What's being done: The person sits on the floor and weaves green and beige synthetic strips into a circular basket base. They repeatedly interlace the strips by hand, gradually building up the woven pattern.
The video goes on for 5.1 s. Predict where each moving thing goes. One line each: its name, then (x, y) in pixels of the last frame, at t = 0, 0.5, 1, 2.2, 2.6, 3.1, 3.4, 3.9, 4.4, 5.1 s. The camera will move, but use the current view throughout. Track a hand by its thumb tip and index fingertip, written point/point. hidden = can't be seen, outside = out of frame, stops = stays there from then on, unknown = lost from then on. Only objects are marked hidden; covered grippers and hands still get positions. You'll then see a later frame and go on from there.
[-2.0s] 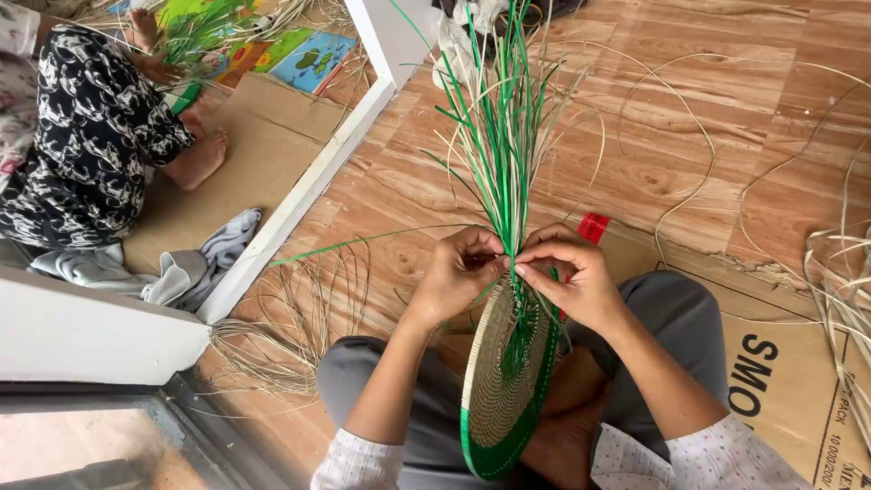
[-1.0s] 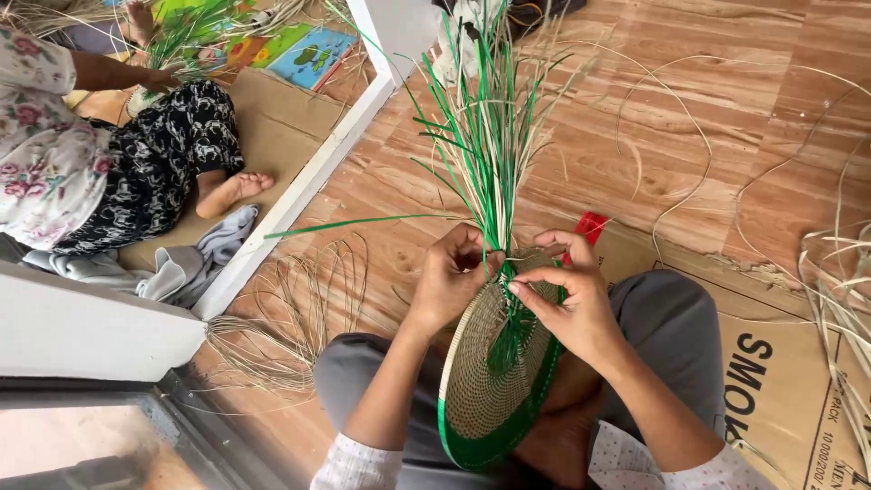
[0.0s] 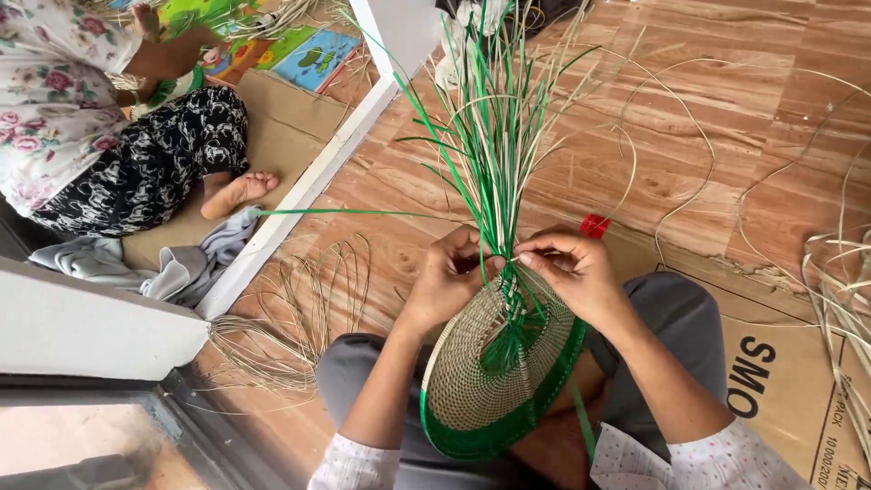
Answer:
left hand: (511, 262)/(499, 252) (512, 279)/(504, 257) (515, 278)/(499, 255) (513, 272)/(495, 254) (506, 273)/(491, 252) (498, 269)/(486, 252) (495, 268)/(484, 253) (503, 277)/(488, 250) (492, 283)/(482, 245) (507, 292)/(494, 249)
right hand: (519, 256)/(515, 246) (523, 262)/(518, 260) (511, 252)/(511, 239) (510, 302)/(512, 298) (529, 292)/(521, 273) (509, 275)/(500, 270) (512, 276)/(497, 278) (503, 275)/(501, 268) (516, 285)/(510, 285) (505, 272)/(507, 281)

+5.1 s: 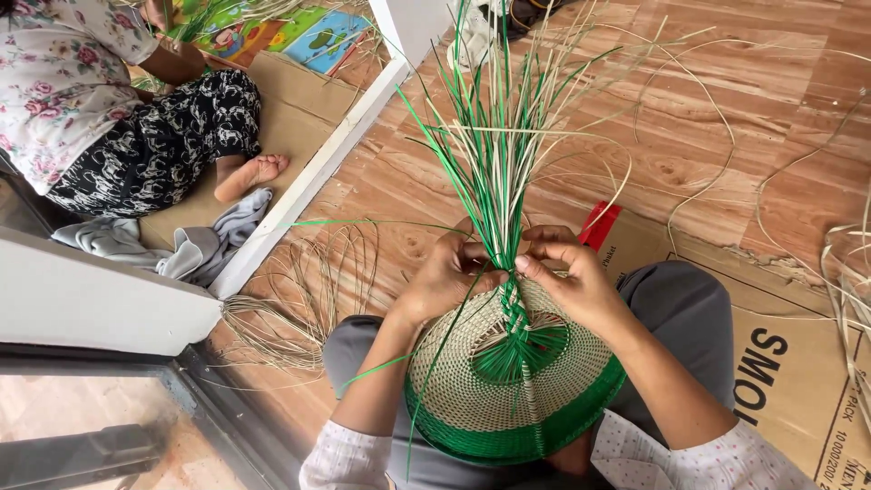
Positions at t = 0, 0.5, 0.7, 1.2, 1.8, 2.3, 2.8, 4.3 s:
green and beige woven disc with loose strip ends: (520, 348) (520, 351) (518, 350) (524, 335) (522, 334) (524, 338) (529, 340) (541, 317)
left hand: (516, 283)/(504, 239) (522, 275)/(507, 235) (521, 274)/(506, 235) (524, 250)/(517, 254) (523, 264)/(514, 201) (529, 285)/(528, 235) (525, 271)/(502, 275) (527, 240)/(521, 239)
right hand: (514, 263)/(516, 272) (518, 257)/(518, 255) (516, 254)/(511, 252) (550, 255)/(541, 237) (543, 268)/(543, 251) (558, 283)/(565, 282) (559, 273)/(556, 265) (539, 246)/(538, 239)

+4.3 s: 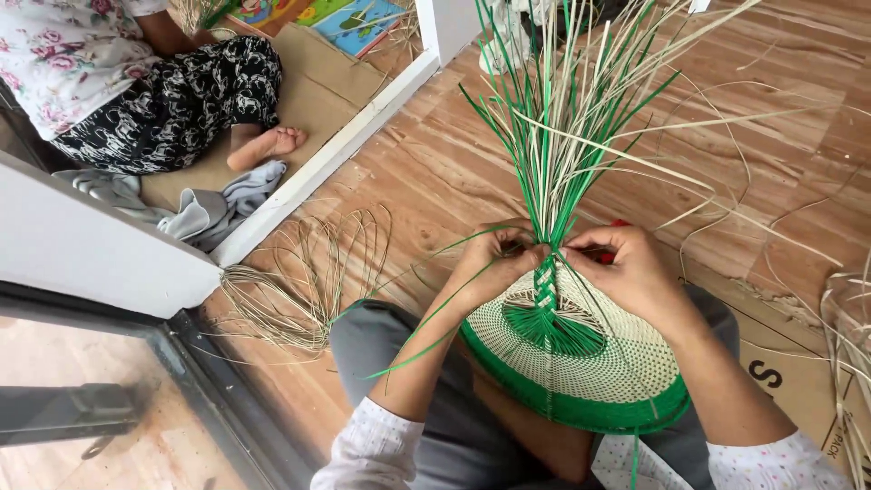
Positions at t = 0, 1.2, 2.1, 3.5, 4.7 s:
right hand: (560, 257)/(559, 250) (565, 238)/(573, 224) (559, 263)/(563, 253) (579, 215)/(587, 206) (628, 186)/(703, 120)

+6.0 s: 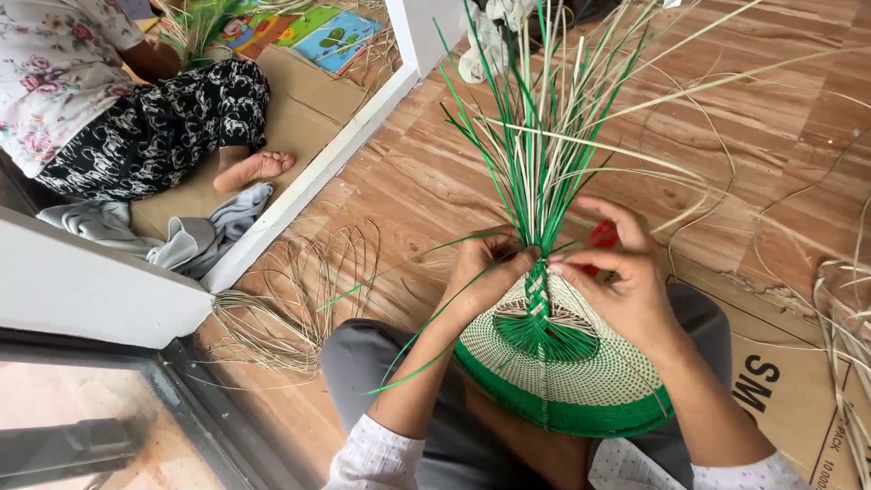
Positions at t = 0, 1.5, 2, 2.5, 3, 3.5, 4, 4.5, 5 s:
green and beige woven disc with loose strip ends: (546, 336) (557, 348) (561, 348) (561, 342) (560, 341) (564, 339) (564, 340) (562, 334) (564, 328)
left hand: (537, 252)/(530, 259) (530, 267)/(526, 260) (531, 271)/(534, 256) (532, 258)/(536, 252) (558, 263)/(551, 252) (554, 266)/(542, 257) (542, 264)/(537, 252) (550, 261)/(538, 247) (549, 260)/(534, 250)
right hand: (557, 267)/(556, 263) (539, 268)/(539, 259) (546, 269)/(542, 264) (553, 268)/(549, 257) (555, 260)/(557, 249) (564, 254)/(565, 246) (597, 277)/(577, 271) (550, 238)/(552, 223) (556, 236)/(559, 230)

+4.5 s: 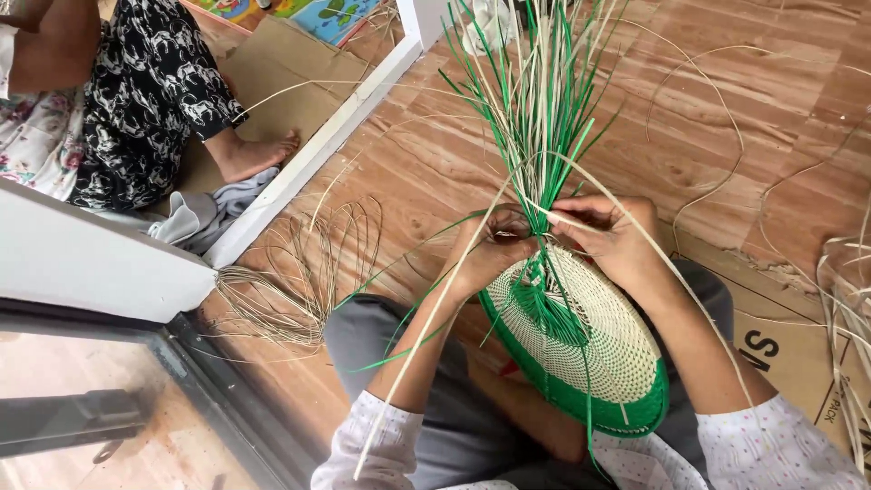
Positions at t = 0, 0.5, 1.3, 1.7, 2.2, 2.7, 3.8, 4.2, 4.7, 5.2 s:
left hand: (547, 245)/(535, 231) (547, 244)/(531, 234) (552, 242)/(538, 236) (545, 238)/(528, 233) (540, 241)/(526, 237) (546, 228)/(536, 231) (541, 237)/(528, 231) (525, 223)/(521, 225) (537, 231)/(524, 228) (528, 216)/(519, 230)
right hand: (548, 221)/(550, 206) (553, 219)/(557, 213) (546, 225)/(552, 217) (559, 218)/(569, 204) (584, 231)/(580, 218) (595, 263)/(582, 251) (539, 228)/(542, 219) (538, 231)/(531, 221) (541, 234)/(535, 222) (544, 243)/(540, 214)

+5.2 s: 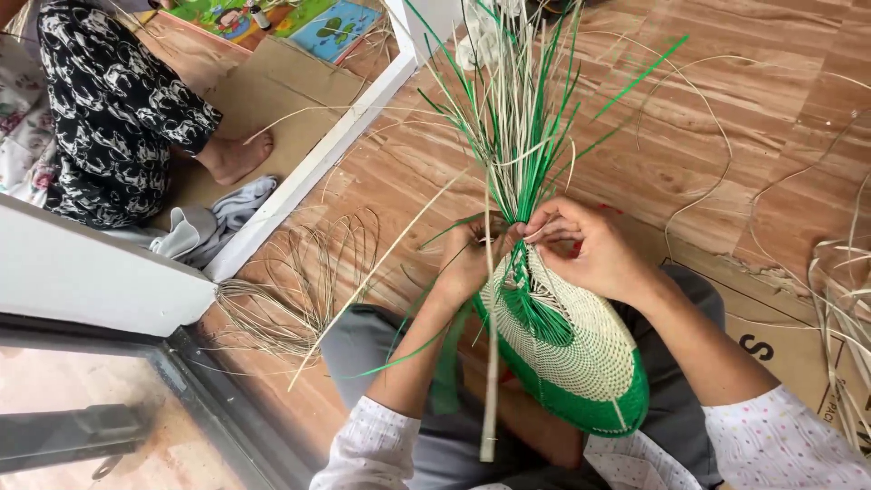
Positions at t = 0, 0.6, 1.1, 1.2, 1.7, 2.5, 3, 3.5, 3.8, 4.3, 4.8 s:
green and beige woven disc with loose strip ends: (544, 317) (547, 318) (544, 322) (545, 322) (543, 321) (547, 325) (546, 332) (530, 331) (533, 334) (534, 334) (544, 335)
right hand: (537, 254)/(531, 225) (535, 266)/(522, 213) (534, 232)/(536, 193) (531, 236)/(535, 194) (558, 250)/(548, 242) (546, 245)/(537, 236) (512, 260)/(494, 263) (557, 371)/(525, 314) (538, 386)/(526, 365) (574, 228)/(566, 222) (544, 142)/(530, 134)

